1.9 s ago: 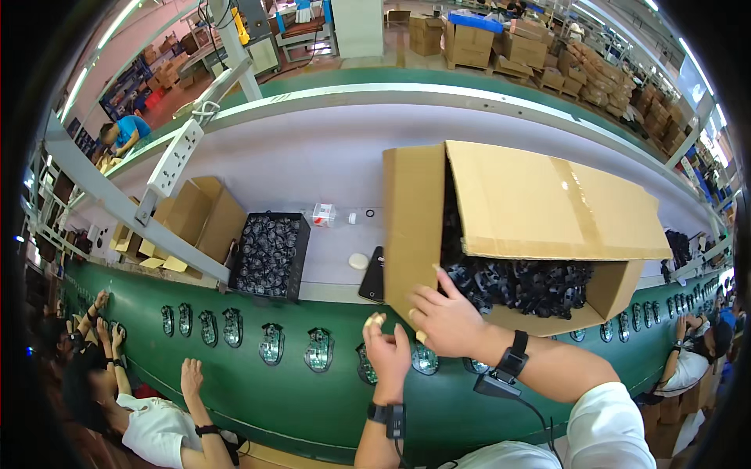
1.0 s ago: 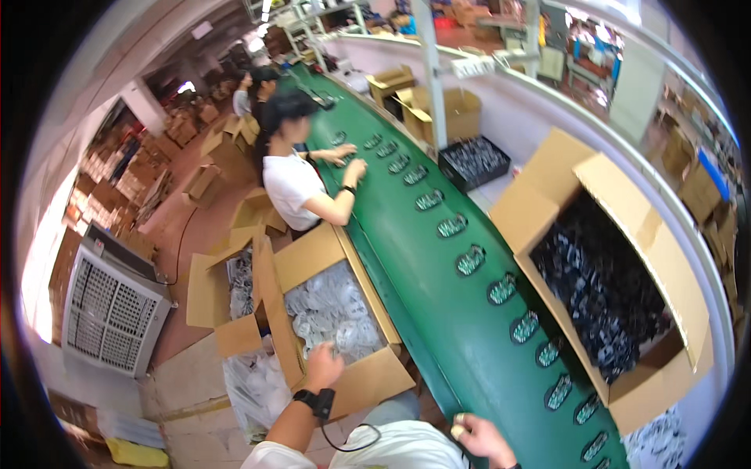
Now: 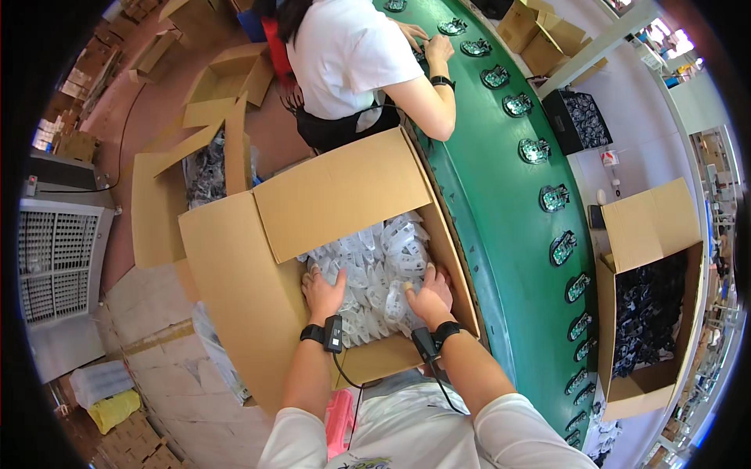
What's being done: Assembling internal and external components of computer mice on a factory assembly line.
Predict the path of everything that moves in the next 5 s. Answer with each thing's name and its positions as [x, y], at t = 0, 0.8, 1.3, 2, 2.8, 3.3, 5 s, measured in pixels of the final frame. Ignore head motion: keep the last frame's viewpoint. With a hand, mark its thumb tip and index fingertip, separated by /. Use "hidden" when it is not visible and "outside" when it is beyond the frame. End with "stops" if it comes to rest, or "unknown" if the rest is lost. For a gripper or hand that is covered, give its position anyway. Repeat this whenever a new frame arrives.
bunch of white mouse shells: hidden [387, 289] [387, 296] [511, 207] [529, 163] stops
bunch of white mouse shells: hidden hidden hidden hidden hidden [399, 232] [495, 181]
left hand: [340, 271]/[313, 267] [372, 276]/[352, 275] [379, 293]/[377, 292] [504, 177]/[505, 183] [332, 257]/[302, 257] [365, 213]/[354, 208] [483, 165]/[466, 136]
right hand: [407, 288]/[433, 265] [404, 300]/[426, 289] [398, 296]/[417, 285] [517, 216]/[514, 204] [391, 280]/[406, 243] [407, 214]/[410, 202] [513, 187]/[522, 178]

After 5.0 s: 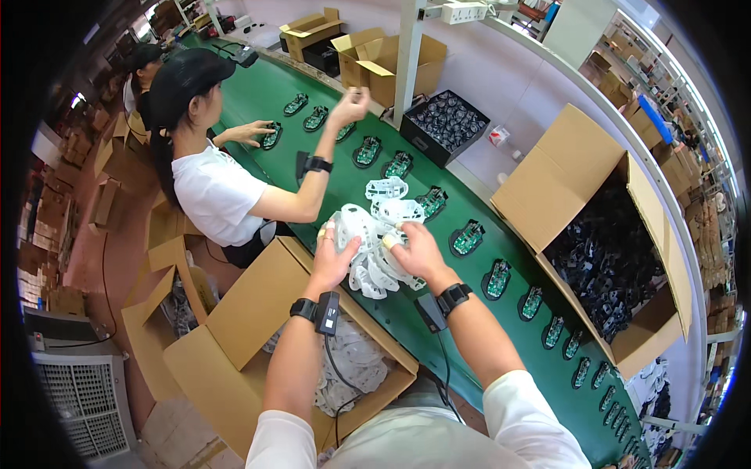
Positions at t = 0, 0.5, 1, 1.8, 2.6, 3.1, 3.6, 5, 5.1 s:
bunch of white mouse shells: hidden hidden [345, 363] [336, 356] [438, 269] [433, 259] hidden hidden hidden
left hand: [355, 240]/[336, 220] [302, 364]/[284, 366] [339, 370]/[327, 373] [328, 364]/[323, 359] [419, 270]/[416, 253] [406, 304]/[409, 277] [404, 276]/[403, 255] [572, 256]/[550, 235] [572, 252]/[546, 232]
right hand: [390, 244]/[401, 228] [351, 377]/[348, 344] [355, 353]/[363, 324] [332, 371]/[345, 349] [425, 289]/[450, 273] [452, 314]/[464, 301] [529, 396]/[527, 391] [583, 295]/[603, 295] [582, 296]/[598, 294]

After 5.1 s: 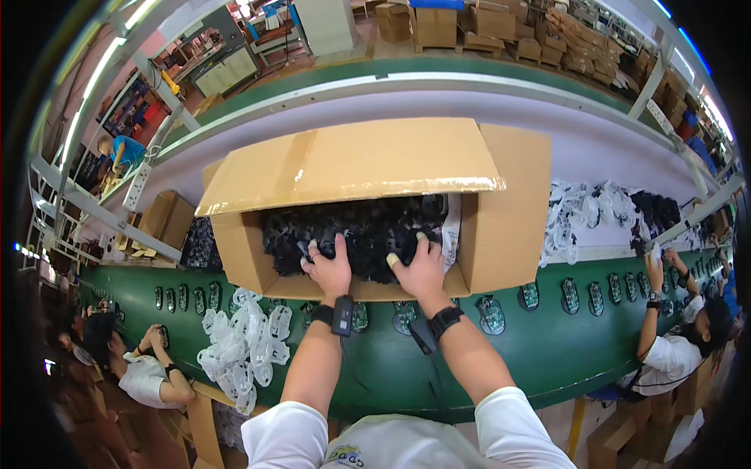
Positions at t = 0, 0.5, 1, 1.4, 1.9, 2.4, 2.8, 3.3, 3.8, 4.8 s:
bunch of black plastic parts: [373, 252] [379, 238] [379, 244] [382, 349] [353, 362] [369, 369] [369, 369] hidden hidden hidden
bunch of black plastic parts: hidden hidden hidden hidden hidden [368, 258] [367, 246] [350, 352] [355, 348] hidden
left hand: [340, 237]/[310, 244] [360, 233]/[338, 237] [370, 239]/[357, 224] [375, 346]/[363, 322] [332, 353]/[314, 340] [356, 251]/[335, 244] [349, 250]/[356, 244] [337, 358]/[339, 345] [301, 373]/[303, 371] [308, 379]/[306, 379]
right hand: [391, 259]/[420, 234] [368, 241]/[392, 223] [380, 245]/[386, 234] [383, 352]/[392, 334] [373, 358]/[380, 336] [382, 263]/[411, 239] [363, 251]/[384, 231] [353, 365]/[363, 337] [469, 428]/[465, 426] outside

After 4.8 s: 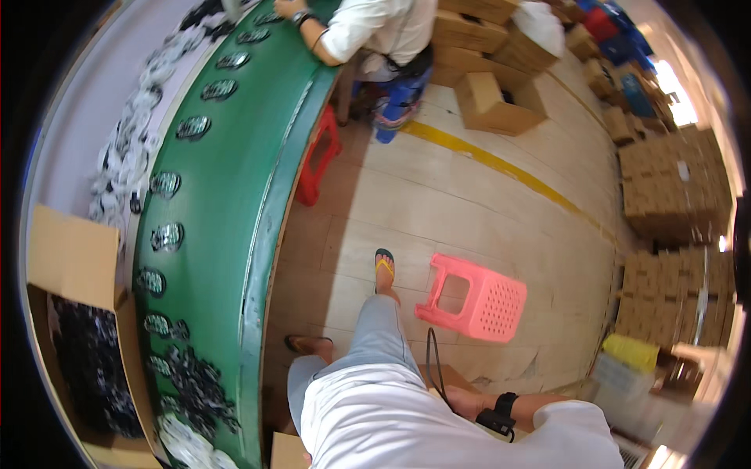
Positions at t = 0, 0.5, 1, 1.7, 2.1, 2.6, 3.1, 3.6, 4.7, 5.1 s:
pink plastic stool: [473, 298] [470, 300] [472, 287] [390, 331] [285, 375] [285, 375] hidden hidden hidden hidden
white mouse shell: hidden hidden hidden [183, 431] [183, 431] [184, 434] [169, 426] [171, 405] [216, 393] [208, 409]
black plastic mouse button piece: [180, 332] [180, 332] [180, 332] [180, 332] [180, 332] [199, 329] [196, 320] [194, 310] [217, 382] [207, 401]
left hand: [244, 429]/[245, 429] [241, 363]/[222, 332] [288, 306]/[273, 276] [279, 283]/[265, 268] [215, 412]/[210, 408] [198, 424]/[185, 428] [180, 427]/[166, 426] [176, 413]/[167, 400] [226, 389]/[221, 394] [205, 410]/[201, 405]
right hand: [429, 398]/[427, 407] [478, 313]/[474, 306] [445, 308]/[441, 308] [385, 230]/[384, 228] [200, 317]/[181, 311] [209, 328]/[195, 333] [196, 315]/[189, 317] [207, 318]/[188, 306] [228, 390]/[202, 388] [217, 396]/[197, 396]

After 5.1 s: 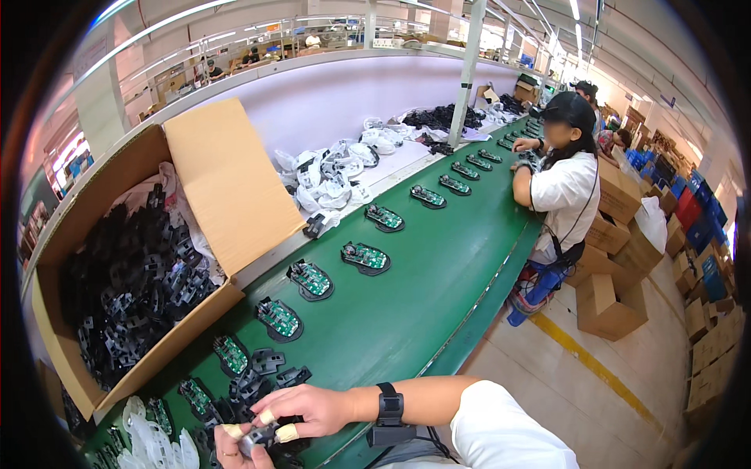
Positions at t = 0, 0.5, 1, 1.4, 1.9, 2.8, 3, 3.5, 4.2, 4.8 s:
large cardboard box of black parts: [138, 270] [138, 270] [138, 270] [125, 283] [138, 267] [169, 236] [160, 238] [140, 280] stops
white mouse shell: [256, 441] [288, 384] [344, 350] stops
black plastic mouse button piece: [266, 434] [294, 371] [335, 330] stops
left hand: [252, 439]/[249, 430] [279, 428]/[237, 399] [145, 371]/[113, 369] [116, 370]/[126, 378] [126, 364]/[128, 363] [168, 322]/[164, 328] [165, 321]/[171, 329] outside outside outside
right hand: [281, 439]/[253, 419] [306, 360]/[295, 361] [339, 276]/[341, 273] [326, 289]/[328, 294] [322, 303]/[324, 303] [274, 236]/[275, 233] [289, 225]/[294, 234] [383, 271]/[375, 272] [370, 282]/[372, 283] outside

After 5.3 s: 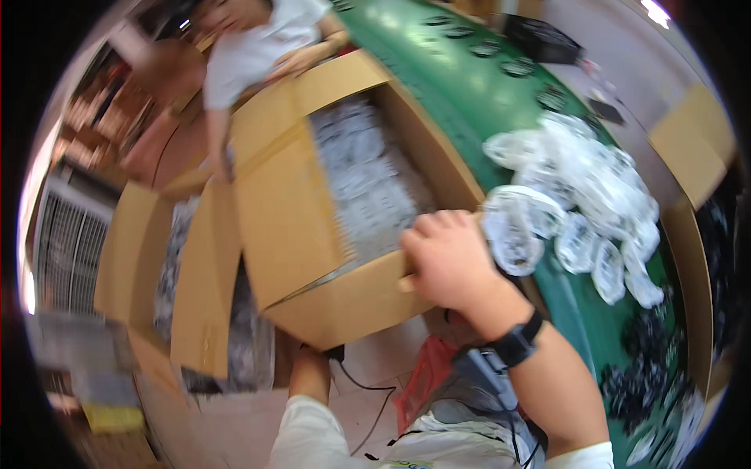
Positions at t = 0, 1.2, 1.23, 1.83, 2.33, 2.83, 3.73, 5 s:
cardboard box of white shells: [350, 193] [351, 189] [350, 190] [379, 219] [383, 228] [419, 256] stops
white mouse shell: [512, 238] [512, 238] [512, 238] [512, 238] [512, 238] [552, 269] [612, 277] [612, 277]
left hand: [321, 306]/[318, 308] [309, 271]/[308, 273] [309, 270]/[308, 272] [283, 258]/[284, 261] [260, 256]/[263, 259] [271, 212]/[272, 217] [609, 340]/[641, 274] [622, 250]/[632, 225]
right hand: [409, 274]/[413, 250] [405, 272]/[415, 258] [406, 274]/[417, 260] [434, 319]/[447, 301] [439, 336]/[454, 320] [546, 298]/[546, 263] [608, 455]/[621, 446] [603, 448]/[603, 445]

